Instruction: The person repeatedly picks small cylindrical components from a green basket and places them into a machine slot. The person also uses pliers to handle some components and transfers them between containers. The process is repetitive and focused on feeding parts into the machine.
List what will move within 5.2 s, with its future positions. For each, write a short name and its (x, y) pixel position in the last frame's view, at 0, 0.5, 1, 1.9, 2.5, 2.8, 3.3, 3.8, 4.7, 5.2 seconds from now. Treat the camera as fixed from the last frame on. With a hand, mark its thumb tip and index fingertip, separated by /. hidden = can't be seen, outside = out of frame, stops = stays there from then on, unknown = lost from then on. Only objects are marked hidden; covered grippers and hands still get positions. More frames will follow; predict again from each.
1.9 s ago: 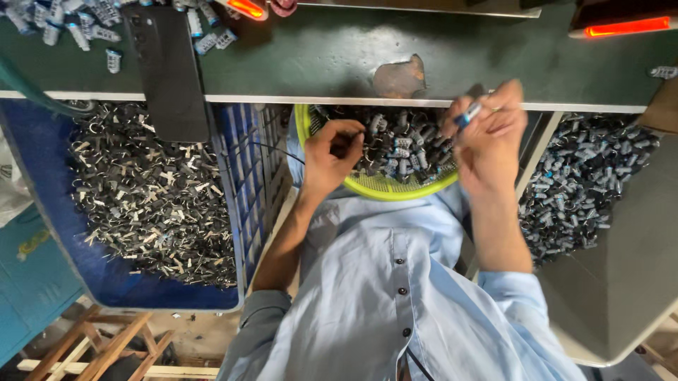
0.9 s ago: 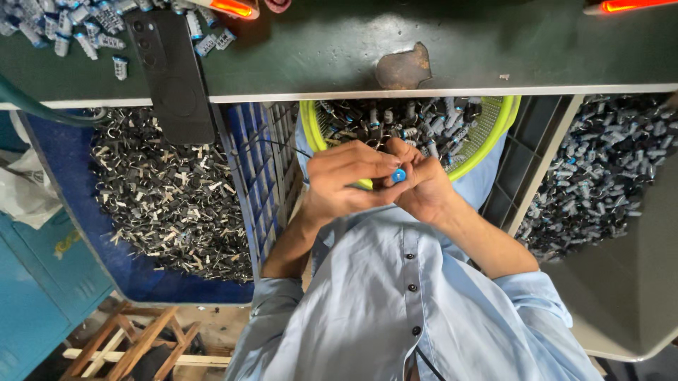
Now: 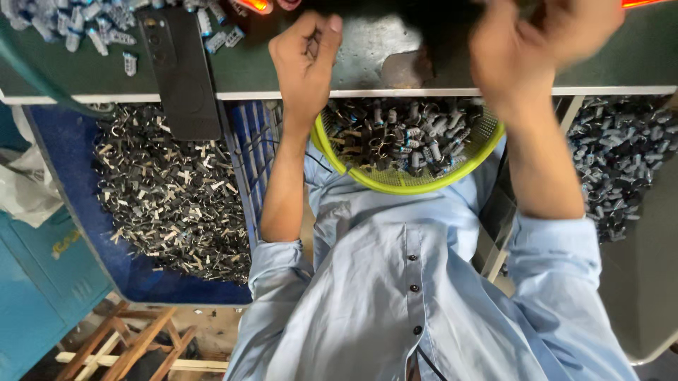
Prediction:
bunch of black and silver scrap strips: hidden hidden hidden (376, 153) (362, 144) (356, 138) (354, 143) (373, 154) (360, 138) (362, 140)
left hand: (333, 22)/(330, 48) (338, 27)/(327, 52) (336, 29)/(324, 52) (397, 154)/(392, 138) (369, 143)/(370, 120) (365, 139)/(367, 118) (367, 136)/(368, 127) (384, 146)/(385, 134) (380, 132)/(375, 128) (384, 131)/(374, 127)

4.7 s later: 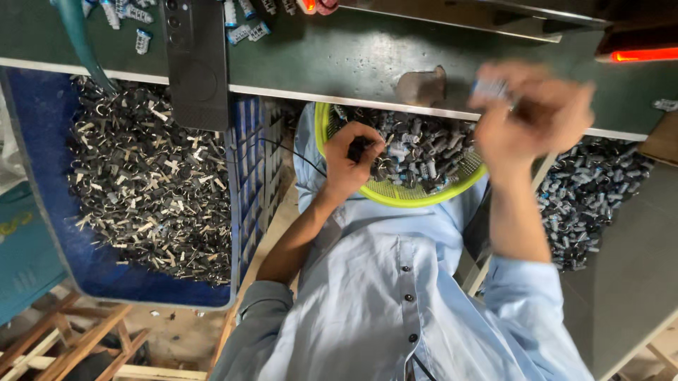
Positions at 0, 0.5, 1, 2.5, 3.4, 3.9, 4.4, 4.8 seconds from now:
bunch of black and silver scrap strips: (359, 148) (361, 150) (365, 157) hidden (360, 167) (355, 155) stops
left hand: (379, 145)/(375, 140) (383, 144)/(375, 139) (381, 150)/(377, 143) (387, 162)/(387, 152) (376, 165)/(377, 154) (367, 147)/(365, 137) stops
right hand: (499, 87)/(554, 79) (508, 61)/(514, 46) (395, 157)/(397, 147) unknown

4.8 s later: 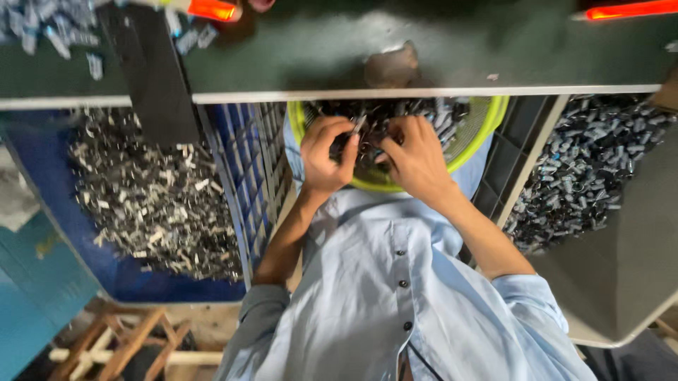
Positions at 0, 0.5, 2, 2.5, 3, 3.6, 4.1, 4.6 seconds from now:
grey cylindrical component with blue cap: hidden hidden hidden hidden (376, 152) (379, 136) (443, 96) hidden
bunch of black and silver scrap strips: (341, 145) (358, 155) (355, 140) (352, 143) (346, 144) (349, 153) (353, 151) (335, 142)
left hand: (354, 135)/(349, 126) (364, 154)/(366, 141) (369, 140)/(366, 137) (367, 142)/(362, 133) (360, 146)/(355, 135) (372, 154)/(359, 142) (373, 147)/(361, 140) (356, 133)/(337, 125)

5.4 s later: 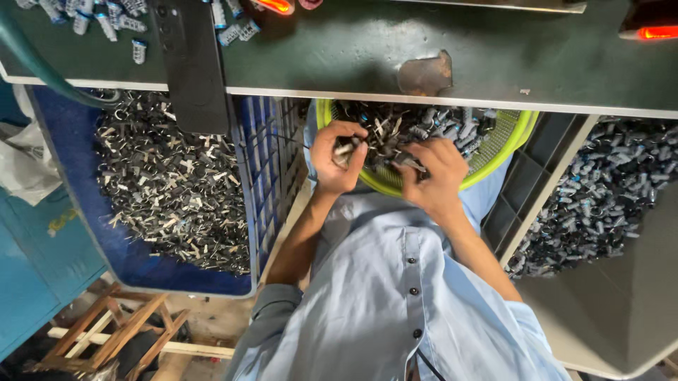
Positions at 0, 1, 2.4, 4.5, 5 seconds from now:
grey cylindrical component with blue cap: hidden hidden hidden (294, 197) (363, 186)
bunch of black and silver scrap strips: (345, 150) (374, 153) (369, 147) (249, 198) (333, 173)
left hand: (369, 145)/(358, 127) (399, 165)/(378, 137) (389, 155)/(380, 136) (230, 207)/(212, 194) (310, 176)/(300, 154)
right hand: (403, 162)/(407, 146) (403, 150)/(406, 141) outside unknown

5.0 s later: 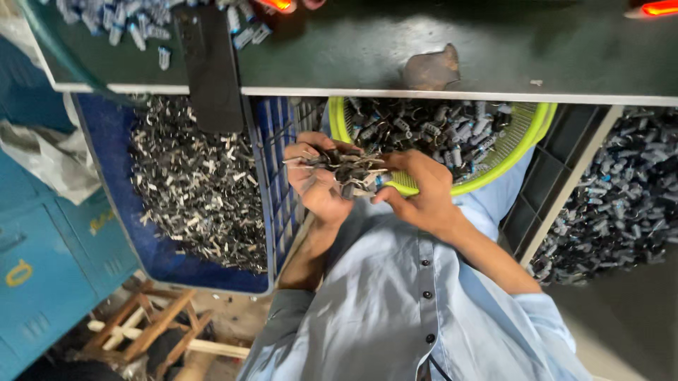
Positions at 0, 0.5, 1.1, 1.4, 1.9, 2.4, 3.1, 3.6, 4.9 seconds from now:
grey cylindrical component with blue cap: (374, 183) (395, 171) (449, 146) (467, 144) (476, 140) hidden hidden hidden hidden
bunch of black and silver scrap strips: (343, 169) (352, 164) (297, 189) (145, 222) hidden hidden hidden hidden hidden
left hand: (320, 171)/(312, 152) (346, 164)/(334, 148) (277, 203)/(261, 189) (165, 249)/(154, 249) (414, 146)/(420, 125) (390, 135)/(395, 122) (375, 124)/(380, 110) (354, 130)/(363, 111) (361, 134)/(372, 122)
right hand: (376, 192)/(392, 162) (407, 166)/(399, 159) (445, 145)/(464, 138) (464, 140)/(482, 131) (473, 136)/(499, 137) outside (365, 128)/(362, 112) (374, 125)/(378, 118) outside

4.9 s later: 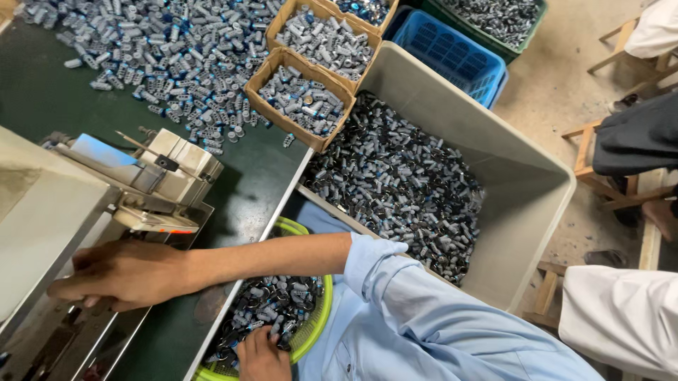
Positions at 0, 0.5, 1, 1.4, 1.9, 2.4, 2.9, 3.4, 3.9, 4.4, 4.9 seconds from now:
grey cylindrical component with blue cap: hidden (244, 361) (260, 350) (273, 319) (295, 269) (163, 236) hidden hidden hidden hidden hidden
grey cylindrical component with blue cap: hidden hidden hidden hidden hidden hidden hidden (295, 312) (287, 269) (127, 246) hidden
left hand: (273, 339)/(268, 324) (251, 358)/(238, 352) (265, 362)/(248, 362) (270, 328)/(261, 331) (279, 338)/(271, 332) (268, 339)/(279, 331) (265, 354)/(283, 342) (285, 321)/(274, 324) (275, 340)/(270, 337) (185, 316)/(199, 315) (186, 307)/(194, 315)
right hand: (88, 309)/(38, 293) (105, 313)/(51, 318) (272, 338)/(260, 342) (280, 312)/(275, 300) (294, 270)/(290, 257) (174, 228)/(164, 227) (188, 257)/(161, 276) (302, 294)/(292, 301) (287, 273)/(289, 259) (156, 232)/(142, 239) (270, 312)/(260, 322)

